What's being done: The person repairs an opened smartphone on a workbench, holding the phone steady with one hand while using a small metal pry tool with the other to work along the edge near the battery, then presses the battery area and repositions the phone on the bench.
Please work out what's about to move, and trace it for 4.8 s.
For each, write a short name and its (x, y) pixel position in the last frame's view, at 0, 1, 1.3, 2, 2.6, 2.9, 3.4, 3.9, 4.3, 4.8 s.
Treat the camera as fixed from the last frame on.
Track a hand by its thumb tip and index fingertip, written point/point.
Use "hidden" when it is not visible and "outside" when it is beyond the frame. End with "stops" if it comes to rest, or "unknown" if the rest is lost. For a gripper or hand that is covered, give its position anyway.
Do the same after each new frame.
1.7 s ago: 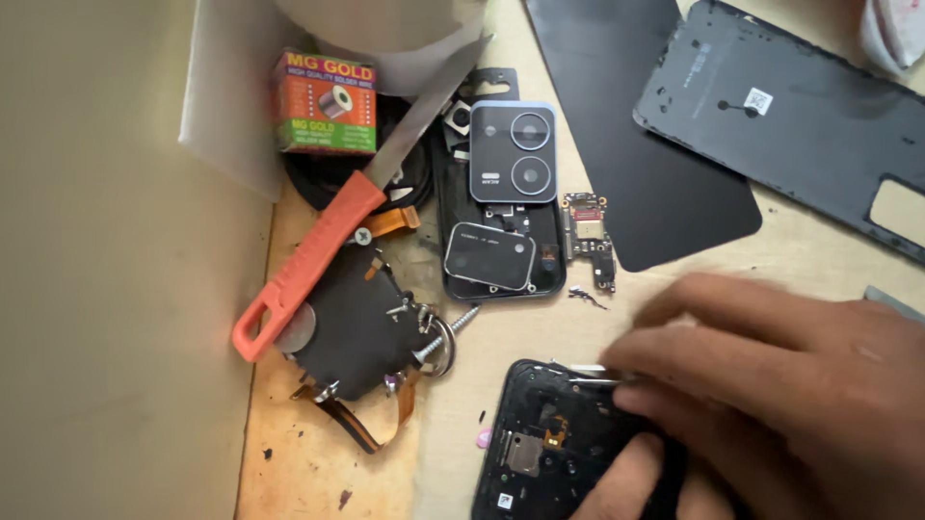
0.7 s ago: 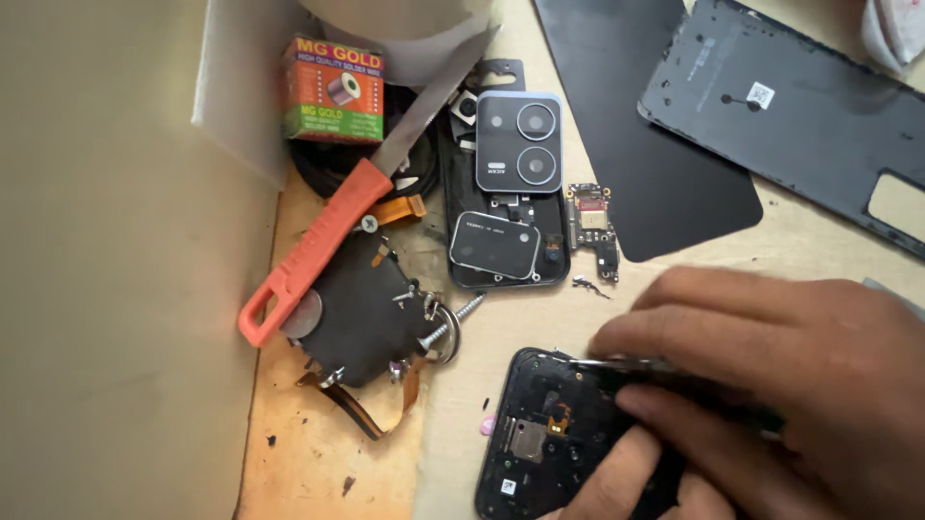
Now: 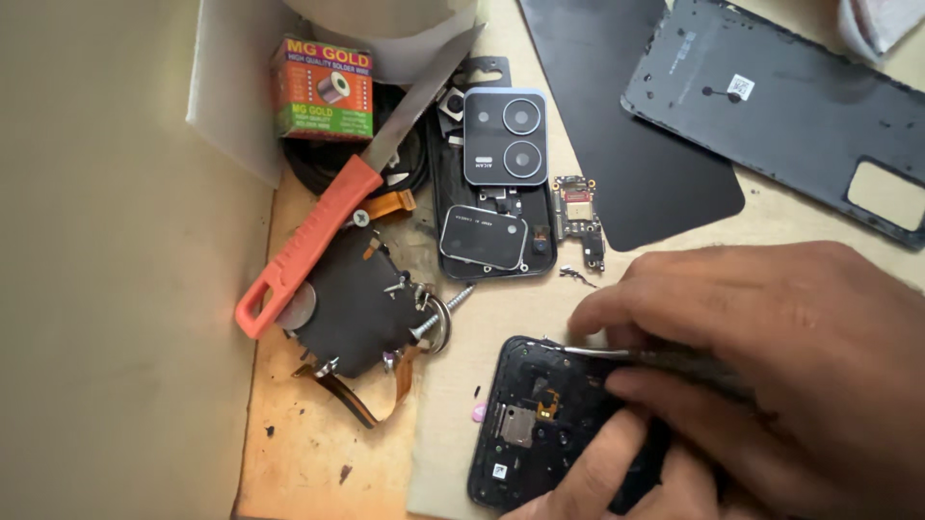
metal tweezers: (647, 357) (582, 343) (647, 336) (578, 330) (615, 333) (582, 331) (580, 329) (581, 335) (585, 330) (594, 332)
right hand: (632, 384)/(597, 337) (637, 362)/(589, 320) (629, 364)/(607, 331) (625, 349)/(602, 321) (632, 357)/(604, 320) (626, 343)/(601, 313) (624, 347)/(601, 309) (622, 350)/(599, 309) (625, 349)/(592, 301) (637, 345)/(607, 309)

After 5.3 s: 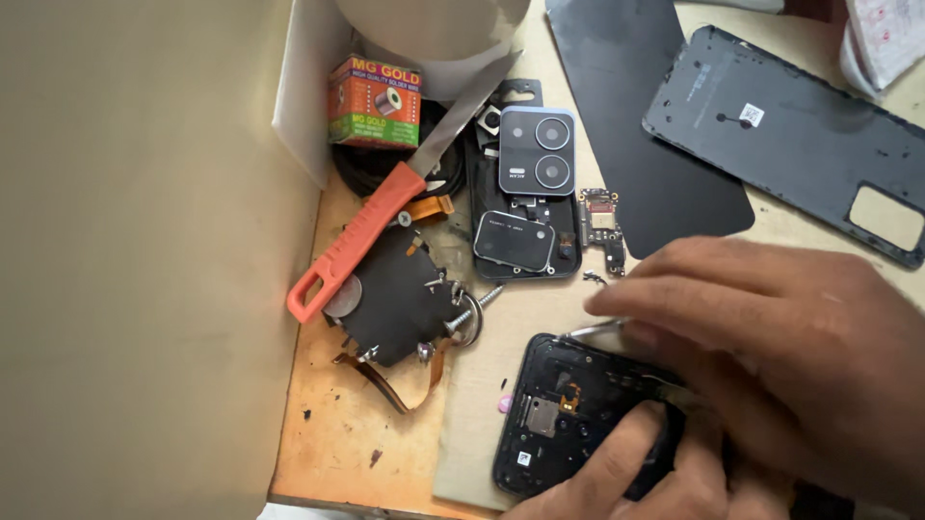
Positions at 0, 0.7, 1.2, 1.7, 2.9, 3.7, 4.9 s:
metal tweezers: (604, 328) (637, 331) (596, 330) (593, 335) (623, 331) (768, 315) outside
left hand: (708, 468)/(736, 439) (707, 470)/(741, 446) (711, 473)/(741, 447) (688, 462)/(723, 445) (710, 491)/(734, 463) (736, 500)/(770, 443) outside/(738, 415)
right hand: (648, 345)/(616, 305) (638, 360)/(627, 319) (633, 353)/(618, 317) (635, 355)/(617, 318) (609, 360)/(611, 323) (710, 346)/(689, 316) outside

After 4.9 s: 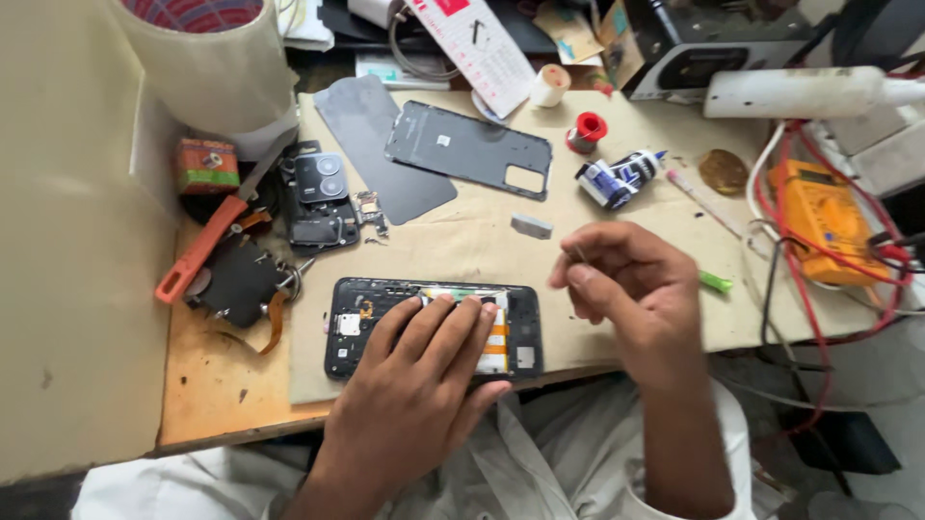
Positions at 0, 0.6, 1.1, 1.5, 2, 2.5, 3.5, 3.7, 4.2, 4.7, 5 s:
metal tweezers: (581, 257) (588, 332) (562, 338) (563, 324) (548, 314) (544, 311) hidden hidden (550, 314) (521, 321) (512, 318)
left hand: (503, 389)/(483, 306) (476, 420)/(476, 419) (497, 367)/(498, 340) (495, 376)/(502, 348) (495, 373)/(501, 348) (493, 378)/(499, 350) (477, 389)/(476, 367) (469, 401)/(474, 391) (494, 367)/(453, 316) (470, 359)/(469, 344) (475, 357)/(472, 346)
right hand: (574, 273)/(568, 243) (568, 339)/(558, 326) (553, 346)/(545, 332) (546, 339)/(536, 332) (528, 332)/(523, 330) (521, 329)/(517, 329) (547, 404)/(526, 392) (542, 405)/(525, 393) (542, 336)/(536, 320) (511, 341)/(509, 331) (493, 337)/(490, 333)

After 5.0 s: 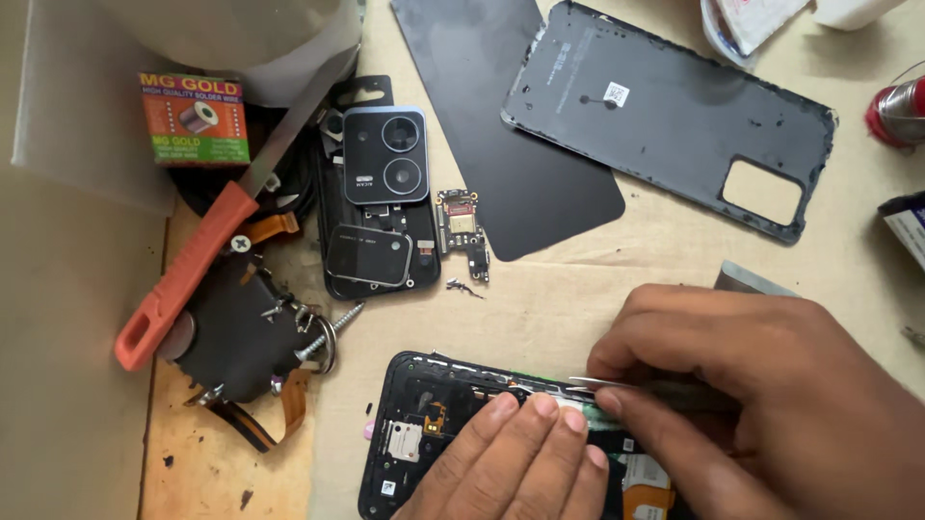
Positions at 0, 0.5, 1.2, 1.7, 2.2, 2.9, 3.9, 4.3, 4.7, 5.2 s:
metal tweezers: (658, 390) (670, 399) (671, 399) (673, 412) (649, 405) (644, 395) (579, 369) (615, 378) (569, 361) (600, 375)
left hand: (590, 449)/(591, 443) (593, 453)/(596, 445) (598, 454)/(598, 448) (601, 461)/(599, 458) (605, 456)/(606, 448) (611, 458)/(613, 447) (599, 488)/(602, 451) (618, 500)/(606, 454) (605, 472)/(611, 440) (610, 489)/(605, 453)
right hand: (620, 411)/(617, 402) (637, 418)/(637, 399) (635, 418)/(634, 403) (625, 416)/(628, 394) (639, 418)/(634, 393) (647, 422)/(646, 400) (628, 416)/(620, 389) (626, 407)/(621, 386) (615, 400)/(604, 381) (588, 392)/(586, 379)

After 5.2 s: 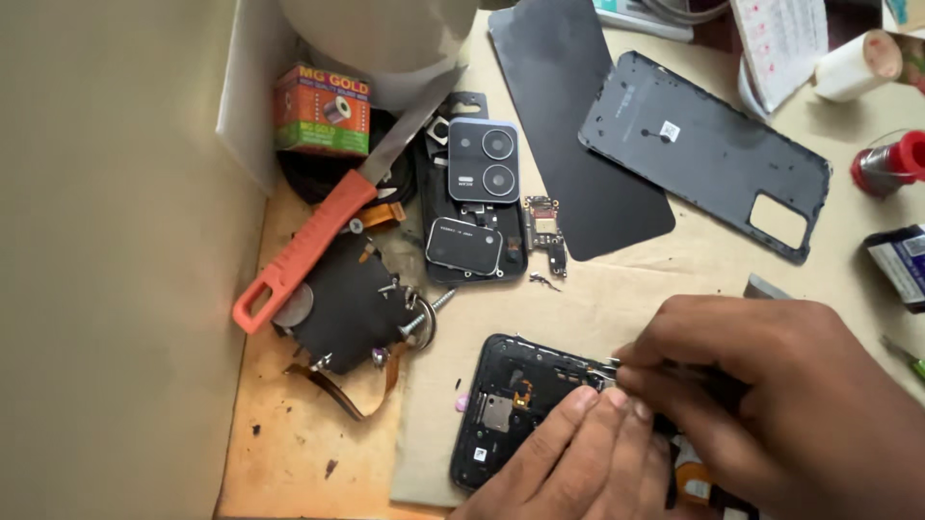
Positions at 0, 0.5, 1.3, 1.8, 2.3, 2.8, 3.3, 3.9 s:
metal tweezers: (627, 365) (551, 336) (663, 373) (723, 399) (691, 389) (640, 380) (667, 390) (756, 415)
left hand: (645, 460)/(640, 429) (633, 478)/(638, 442) (668, 476)/(645, 426) (704, 504)/(650, 429) outside/(641, 445) (684, 510)/(623, 435) (685, 512)/(629, 448) (688, 519)/(633, 449)
right hand: (617, 380)/(614, 369) (599, 373)/(605, 362) (645, 388)/(650, 380) (709, 408)/(713, 400) (688, 408)/(708, 402) (644, 404)/(651, 392) (637, 403)/(647, 395) (692, 425)/(707, 418)

